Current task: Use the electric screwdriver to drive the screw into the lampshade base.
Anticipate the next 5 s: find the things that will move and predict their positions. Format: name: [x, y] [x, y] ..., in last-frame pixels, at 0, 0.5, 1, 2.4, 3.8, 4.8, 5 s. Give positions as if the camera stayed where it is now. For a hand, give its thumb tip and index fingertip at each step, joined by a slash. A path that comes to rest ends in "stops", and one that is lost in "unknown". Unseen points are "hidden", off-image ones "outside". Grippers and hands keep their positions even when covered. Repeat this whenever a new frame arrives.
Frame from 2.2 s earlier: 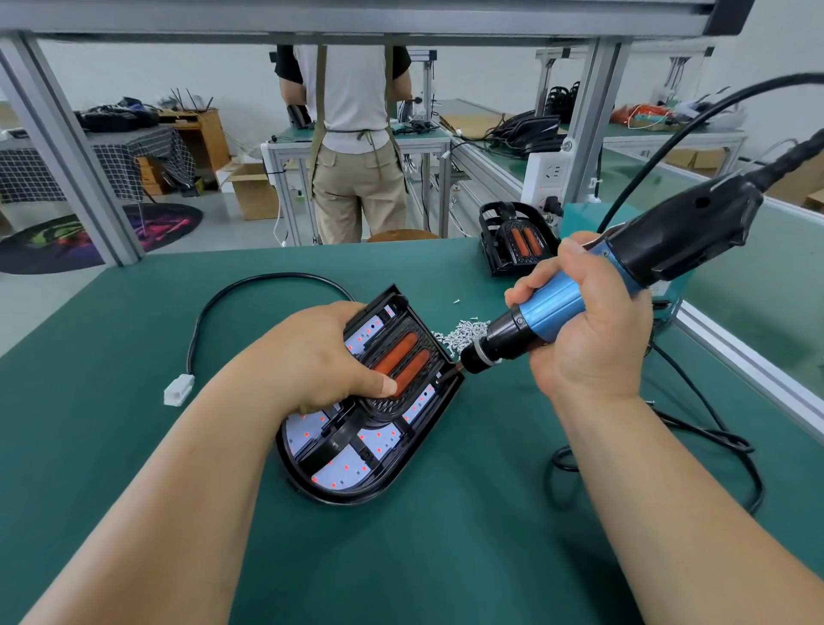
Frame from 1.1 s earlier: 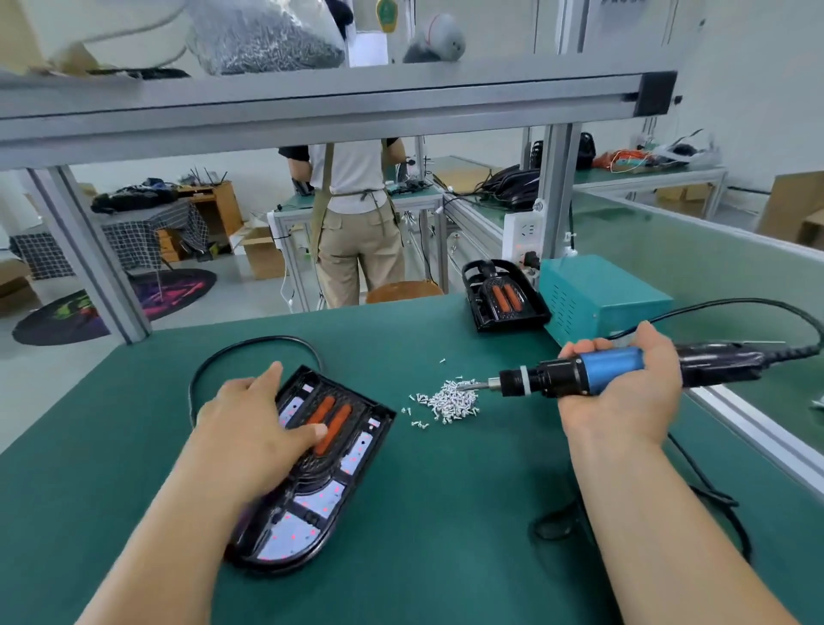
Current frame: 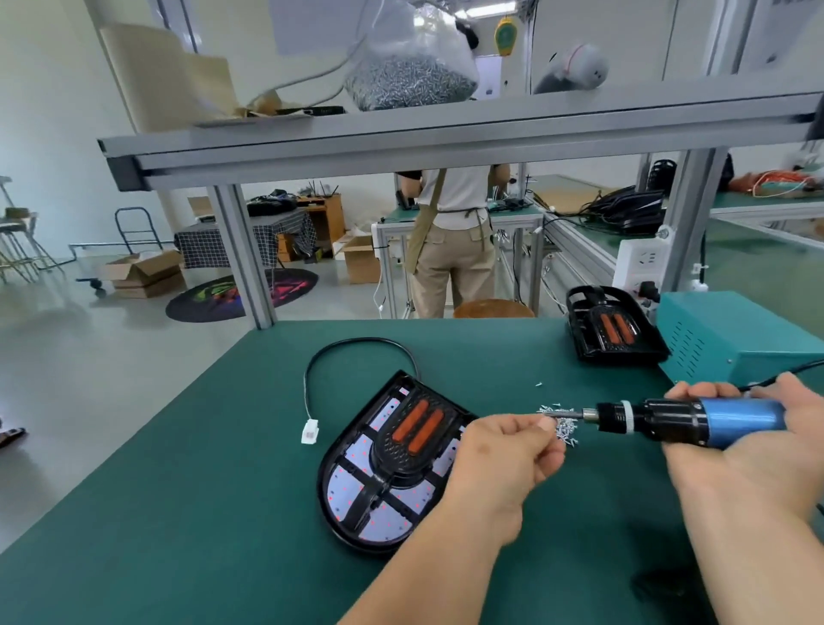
black lampshade base with LED panel, orange strips and cable: [397, 461] [397, 461] [397, 461] [397, 461] [434, 452] stops
blue and black electric screwdriver: hidden [745, 419] [747, 415] [752, 395] [606, 416] [600, 418] [589, 423]
small silver screw: hidden [535, 418] [537, 422] [541, 429] [441, 504] [434, 500] [430, 502]

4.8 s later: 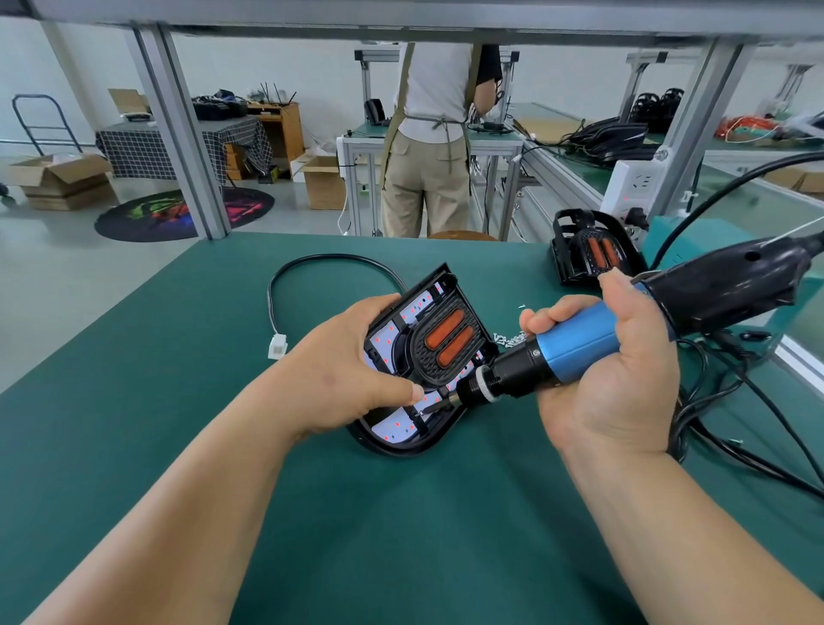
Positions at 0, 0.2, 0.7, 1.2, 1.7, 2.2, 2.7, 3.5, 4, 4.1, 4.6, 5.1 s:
black lampshade base with LED panel, orange strips and cable: [420, 365] [420, 365] [419, 363] [420, 363] [419, 363] [408, 349] [399, 340] stops
blue and black electric screwdriver: [612, 327] [606, 329] [601, 325] [599, 324] [599, 325] [701, 318] [710, 335] [713, 336] stops
left hand: [416, 401]/[418, 314] [416, 399]/[417, 316] [416, 399]/[417, 314] [416, 397]/[415, 312] [417, 394]/[415, 311] [415, 364]/[399, 331] [428, 336]/[416, 291] [494, 349]/[510, 352] [520, 350]/[529, 330] stops
right hand: [601, 282]/[583, 287] [588, 282]/[586, 290] [575, 282]/[570, 299] [575, 280]/[572, 302] [569, 282]/[579, 303] [703, 260]/[706, 284] [707, 287]/[706, 308] [708, 286]/[708, 305] [732, 288]/[711, 314] stops

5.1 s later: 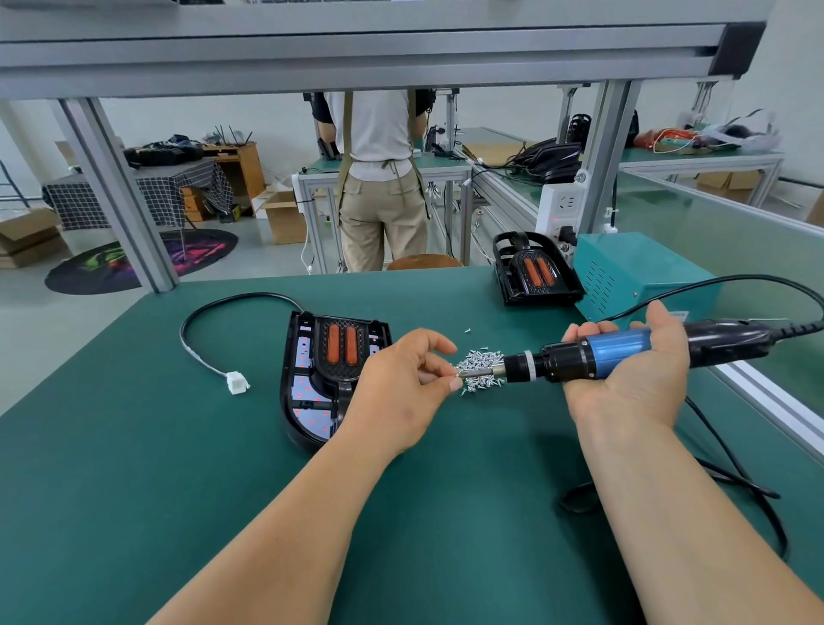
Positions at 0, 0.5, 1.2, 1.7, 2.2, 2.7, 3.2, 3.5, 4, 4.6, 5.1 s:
black lampshade base with LED panel, orange strips and cable: [336, 381] [336, 381] [341, 383] [418, 386] [422, 385] [427, 385] [424, 385] [433, 400] [380, 407] stops
blue and black electric screwdriver: [628, 350] [628, 346] [621, 343] [597, 329] [583, 332] [578, 322] [576, 323] [570, 325] [639, 326] [656, 357] [658, 358]
small silver screw: [457, 375] [457, 380] [442, 381] [401, 400] [394, 411] [392, 416] [390, 415] [389, 420] hidden hidden hidden
left hand: [457, 377]/[458, 356] [454, 384]/[461, 363] [291, 340]/[301, 364] [384, 348]/[400, 367] [384, 348]/[396, 367] [391, 344]/[387, 375] [386, 339]/[384, 377] [395, 344]/[413, 366] [335, 369]/[356, 400] [454, 380]/[454, 378] [436, 378]/[456, 386]
right hand: [638, 299]/[626, 322] [636, 295]/[625, 314] [631, 291]/[615, 317] [607, 275]/[590, 305] [581, 276]/[569, 297] [562, 270]/[544, 279] [556, 276]/[558, 287] [550, 279]/[541, 303] [649, 274]/[639, 297] [665, 311]/[654, 332] [670, 309]/[654, 329]

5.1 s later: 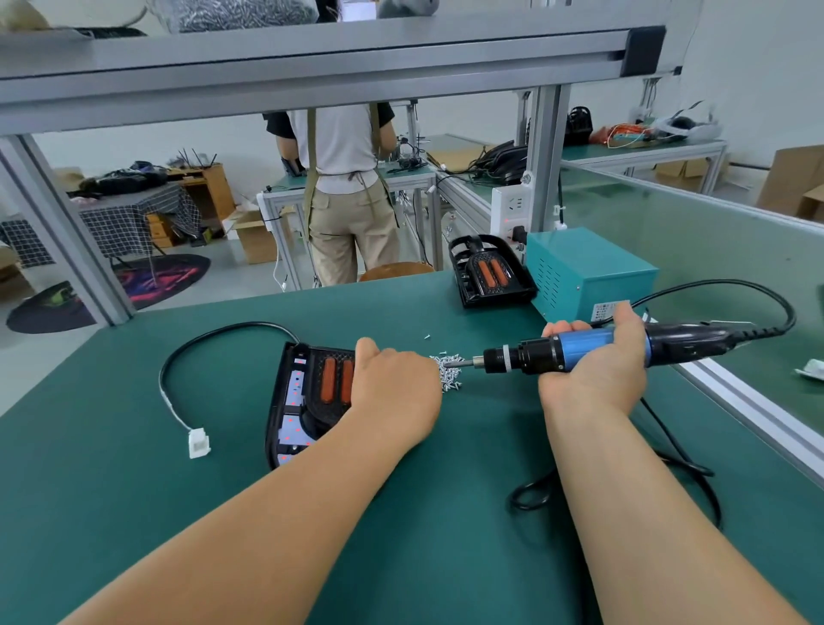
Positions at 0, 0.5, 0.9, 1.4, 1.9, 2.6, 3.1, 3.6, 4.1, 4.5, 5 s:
black lampshade base with LED panel, orange strips and cable: [331, 423] [331, 423] [331, 423] [331, 423] [331, 423] [333, 428] [344, 443] stops
blue and black electric screwdriver: [600, 348] [595, 349] [582, 341] [583, 339] [585, 329] [571, 337] [438, 240] [417, 246] [397, 247] stops
small silver screw: hidden hidden [411, 359] [412, 363] [416, 367] [398, 380] [314, 361] [313, 366] [302, 369] stops
left hand: [391, 388]/[411, 394] [406, 354]/[417, 362] [403, 355]/[407, 341] [404, 354]/[403, 346] [403, 358]/[408, 356] [326, 413]/[332, 401] [338, 423]/[334, 366] [340, 423]/[330, 367] [341, 424]/[332, 366] stops
right hand: [605, 300]/[595, 320] [603, 299]/[586, 322] [595, 292]/[574, 320] [596, 289]/[577, 315] [597, 280]/[581, 305] [583, 283]/[567, 309] [408, 206]/[425, 221] [381, 213]/[404, 223] [354, 212]/[382, 212] [346, 209]/[373, 216] [353, 205]/[381, 215]

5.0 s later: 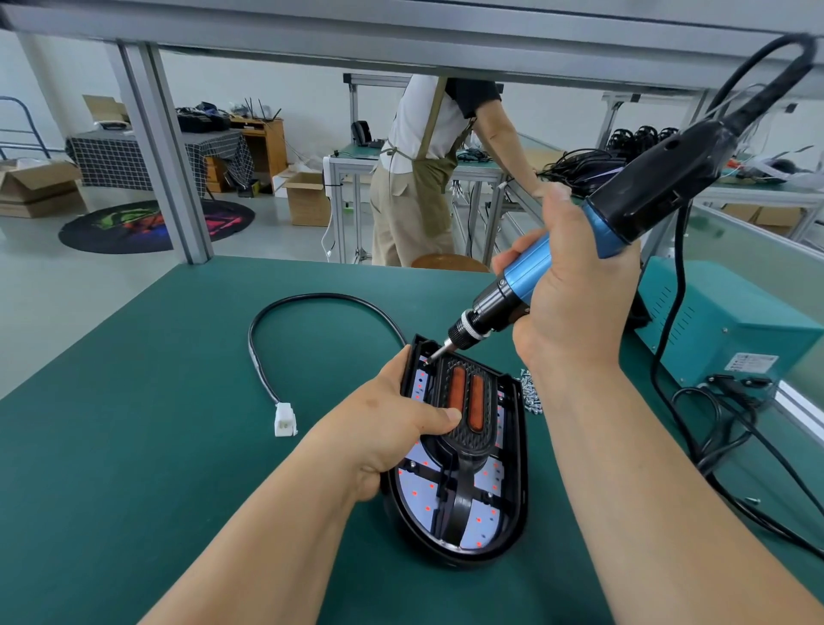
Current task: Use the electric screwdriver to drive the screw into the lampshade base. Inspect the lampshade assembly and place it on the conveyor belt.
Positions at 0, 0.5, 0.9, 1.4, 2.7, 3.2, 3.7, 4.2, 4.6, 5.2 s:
black lampshade base with LED panel, orange strips and cable: [457, 450] [457, 450] [457, 450] [457, 451] [454, 446] [441, 436] [443, 436] [444, 435] [438, 430] [413, 376]
blue and black electric screwdriver: [574, 246] [572, 248] [575, 247] [574, 248] [680, 269] [644, 340] [634, 356] [670, 360] stops
left hand: [450, 425]/[445, 357] [449, 424]/[448, 360] [450, 425]/[445, 358] [450, 425]/[451, 363] [449, 419]/[440, 356] [437, 414]/[441, 404] [446, 407]/[448, 408] [329, 333]/[333, 357] [426, 399]/[425, 373] [395, 332]/[388, 311]
right hand: [545, 191]/[560, 208] [542, 194]/[562, 211] [546, 196]/[563, 214] [548, 200]/[566, 216] [667, 186]/[665, 240] [597, 322]/[612, 328] [605, 360]/[633, 362] [483, 337]/[501, 329] [459, 340]/[489, 379] [431, 289]/[404, 311]

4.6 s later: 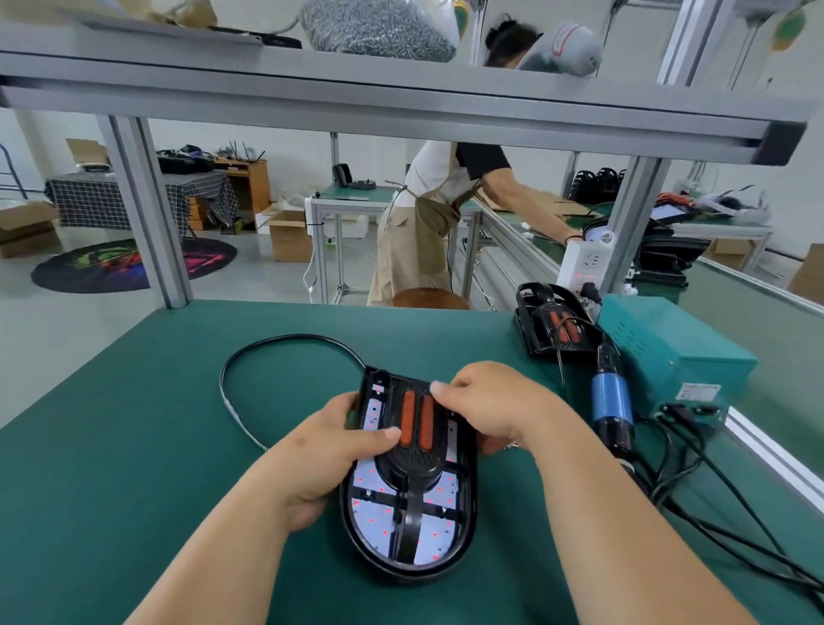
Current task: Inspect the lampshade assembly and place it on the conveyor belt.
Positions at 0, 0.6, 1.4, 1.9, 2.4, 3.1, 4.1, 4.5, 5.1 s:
black lampshade base with LED panel, orange strips and cable: [411, 469] [383, 417] [363, 404] [346, 379] [381, 408] [385, 403] [294, 352] [366, 369] [385, 381]
left hand: [397, 439]/[397, 412] [366, 376]/[359, 354] [357, 409]/[376, 387] [324, 376]/[362, 368] [381, 404]/[381, 379] [287, 340]/[294, 330] [267, 353]/[267, 330] [328, 361]/[344, 335] [354, 374]/[325, 335]
right hand: [429, 379]/[459, 416] [397, 335]/[375, 354] [411, 310]/[374, 332] [371, 400]/[376, 402] [396, 332]/[389, 347] [425, 326]/[394, 340] [364, 373]/[355, 425] [415, 365]/[391, 372] [449, 336]/[399, 353]

